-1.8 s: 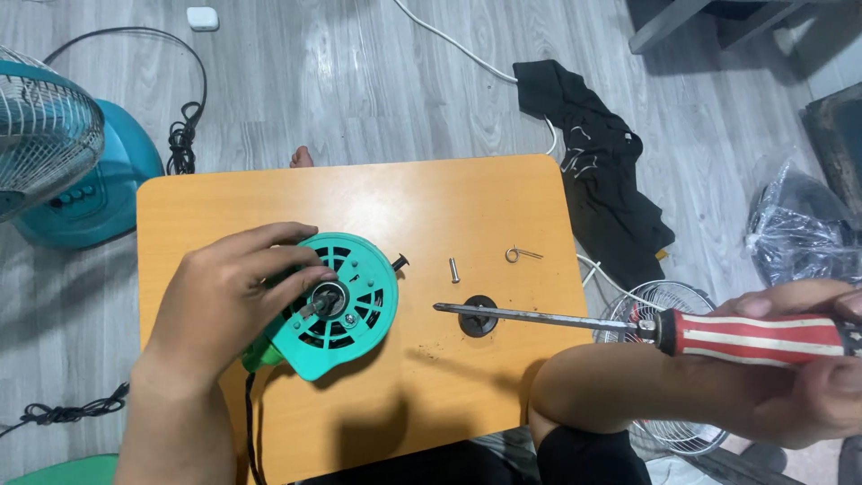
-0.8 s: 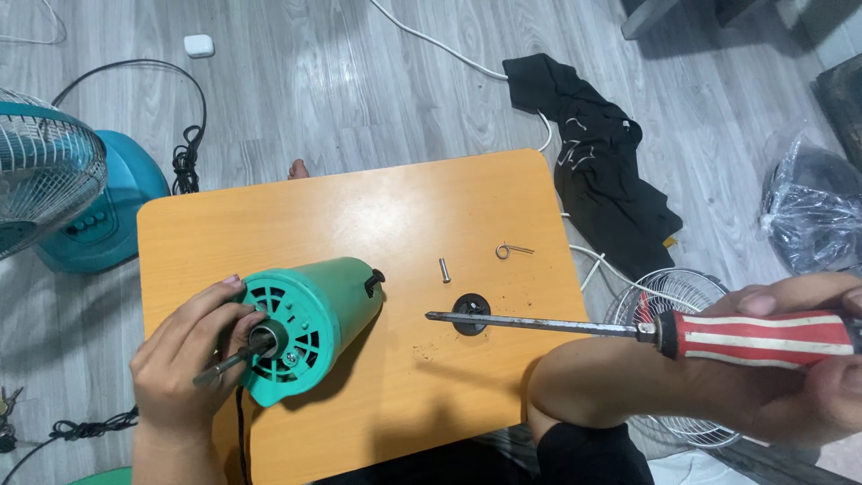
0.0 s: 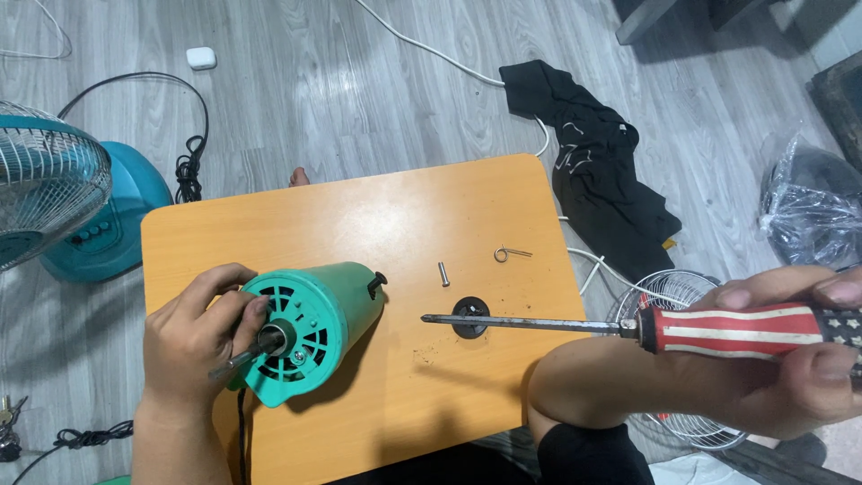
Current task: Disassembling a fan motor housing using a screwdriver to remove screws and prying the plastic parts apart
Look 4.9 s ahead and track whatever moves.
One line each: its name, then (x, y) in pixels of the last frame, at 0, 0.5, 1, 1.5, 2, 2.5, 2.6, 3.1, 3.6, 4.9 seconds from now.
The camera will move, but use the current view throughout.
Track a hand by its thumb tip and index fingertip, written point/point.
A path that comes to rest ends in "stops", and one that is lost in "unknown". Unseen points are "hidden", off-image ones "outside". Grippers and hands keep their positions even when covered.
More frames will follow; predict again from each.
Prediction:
flag-patterned screwdriver: (652, 330) (633, 328) (362, 361) (363, 347) (358, 336) (360, 325) (361, 323) (387, 306) (388, 302) (388, 297)
teal vented motor cover: (284, 337) (284, 335) (312, 318) (309, 313) (307, 304) (303, 301) (307, 300) (320, 298) stops
green fan motor housing with cord: (337, 310) (337, 309) (360, 297) (362, 290) (363, 277) (357, 272) (358, 271) (305, 318) (311, 316) (325, 302)
left hand: (259, 293)/(250, 299) (265, 304)/(248, 316) (262, 278)/(260, 291) (273, 391)/(272, 396) (398, 422)/(393, 423) (404, 471)/(407, 466) (395, 475)/(399, 470) (398, 455)/(408, 445) (426, 404)/(444, 388) (318, 383)/(302, 219)
right hand: (818, 364)/(795, 344) (795, 357)/(799, 329) (361, 377)/(319, 314) (354, 354)/(324, 285) (354, 346)/(322, 282) (353, 346)/(334, 290) (361, 343)/(336, 288) (379, 342)/(342, 281) (381, 339)/(342, 281) (373, 339)/(338, 274)

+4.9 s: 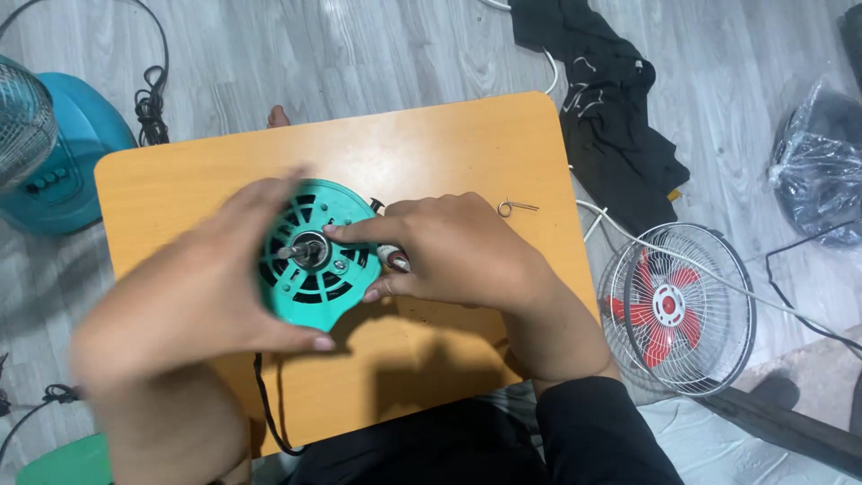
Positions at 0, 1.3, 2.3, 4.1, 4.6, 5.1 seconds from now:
flag-patterned screwdriver: (393, 259) (472, 309) (425, 263) (359, 334) (392, 292) (445, 319)
teal vented motor cover: (315, 253) (368, 263) (370, 260) (372, 258) (374, 259) (375, 273)
green fan motor housing with cord: (323, 263) (357, 261) (359, 259) (362, 251) (363, 254) (361, 269)
left hand: (317, 349)/(296, 168) (355, 341)/(385, 192) (360, 338)/(386, 198) (364, 328)/(388, 187) (380, 333)/(387, 191) (397, 314)/(393, 203)
right hand: (376, 304)/(337, 232) (584, 392)/(608, 318) (520, 178)/(595, 155) outside (450, 352)/(561, 278) (575, 394)/(702, 294)

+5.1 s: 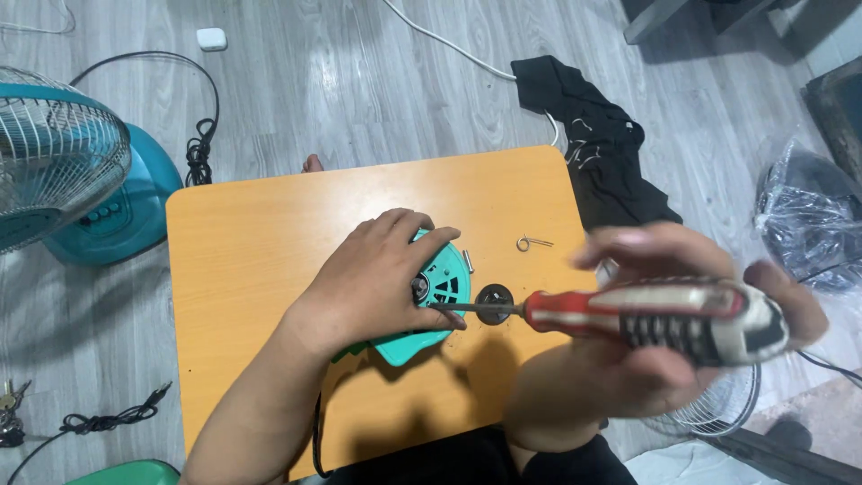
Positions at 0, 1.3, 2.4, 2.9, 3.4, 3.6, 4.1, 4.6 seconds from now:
flag-patterned screwdriver: (545, 311) (546, 317) (546, 322) (559, 325) (555, 318) (553, 308) (546, 312) (558, 320)
green fan motor housing with cord: (419, 290) (422, 289) (427, 288) (438, 293) (432, 292) stops
left hand: (451, 330)/(447, 232) (454, 330)/(451, 232) (435, 330)/(460, 267) stops
right hand: (664, 361)/(758, 276) (598, 380)/(694, 273) (570, 359)/(648, 256) (667, 280)/(591, 300) (619, 363)/(755, 338) (616, 327)/(794, 332) (615, 350)/(680, 265) (572, 344)/(817, 337)

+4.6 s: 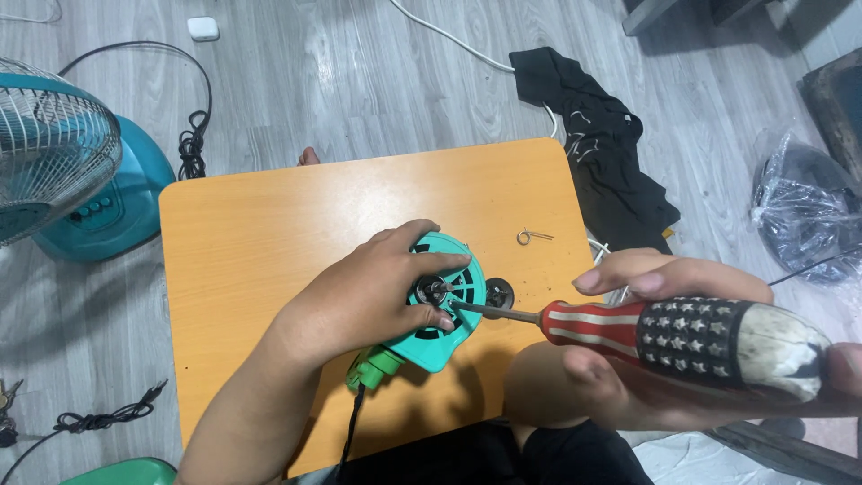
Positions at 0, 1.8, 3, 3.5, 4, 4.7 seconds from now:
flag-patterned screwdriver: (562, 323) (559, 317) (555, 323) (560, 302) (559, 311) (574, 309)
left hand: (446, 326)/(465, 262) (445, 324)/(465, 264) (445, 363)/(471, 260) (454, 353)/(472, 262) (461, 333)/(471, 262) (461, 336)/(474, 262)
right hand: (576, 346)/(837, 347) (633, 355)/(694, 259) (633, 313)/(615, 300) (628, 357)/(747, 282) (653, 364)/(723, 257) (671, 364)/(793, 297)

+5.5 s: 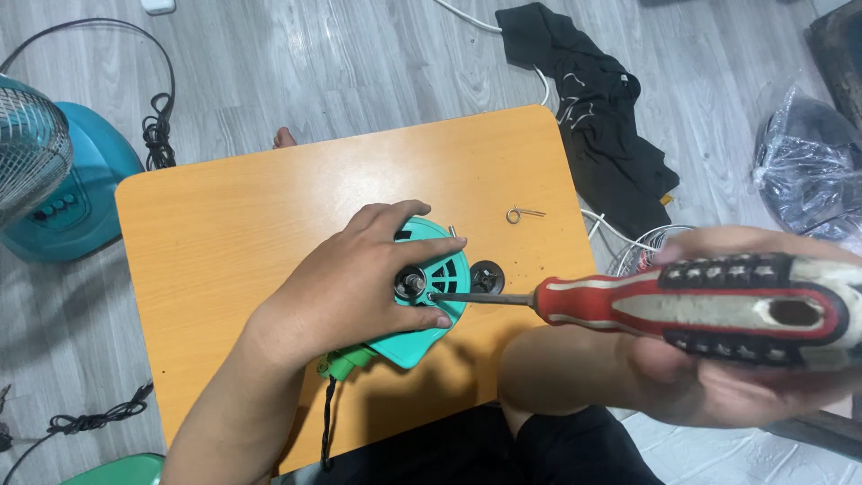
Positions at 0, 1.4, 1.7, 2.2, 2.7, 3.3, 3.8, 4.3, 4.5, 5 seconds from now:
flag-patterned screwdriver: (555, 300) (571, 273) (648, 308) (579, 281) (567, 279) (535, 281) (547, 261) (537, 289) (538, 308) (527, 317)
teal vented motor cover: (420, 290) (418, 296) (417, 297) (420, 294) (422, 294) (420, 295) (418, 292) (420, 291) (426, 287) (402, 275)
green fan motor housing with cord: (409, 283) (408, 289) (406, 290) (410, 287) (412, 289) (410, 288) (410, 287) (411, 295) (417, 287) (393, 276)
left hand: (443, 326)/(457, 245) (433, 335)/(453, 256) (412, 360)/(446, 270) (423, 358)/(455, 255) (423, 359)/(458, 257) (426, 356)/(456, 256) (425, 355)/(457, 255) (420, 363)/(440, 232) (416, 364)/(425, 216) (368, 364)/(419, 225)
right hand: (660, 381)/outside (768, 321)/(814, 225) (843, 358)/(805, 230) (812, 340)/(790, 175) (775, 347)/(775, 176) (580, 318)/(733, 191) (525, 295)/(722, 189) (773, 240)/(635, 209) (585, 330)/(617, 248) (614, 345)/(590, 266)

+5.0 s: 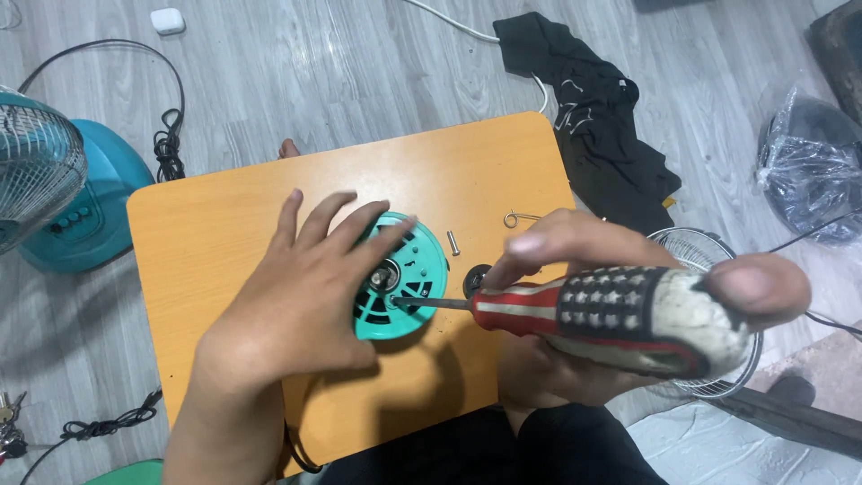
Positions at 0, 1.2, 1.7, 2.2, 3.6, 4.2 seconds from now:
flag-patterned screwdriver: (498, 307) (493, 301) (546, 285) (584, 283) (586, 278) (571, 284)
teal vented motor cover: (393, 276) (398, 271) (390, 283) (350, 300) (218, 336) (126, 337)
green fan motor housing with cord: (384, 276) (391, 271) (382, 282) (398, 284) (329, 279) (329, 279)
left hand: (362, 363)/(408, 227) (394, 334)/(403, 209) (390, 360)/(397, 223) (332, 373)/(374, 227) (245, 432)/(204, 251) (93, 389)/(120, 302)
right hand: (583, 332)/(555, 256) (522, 340)/(570, 230) (586, 292)/(829, 245) (624, 280)/(860, 244) (701, 272)/(780, 219) (691, 275)/(713, 224)

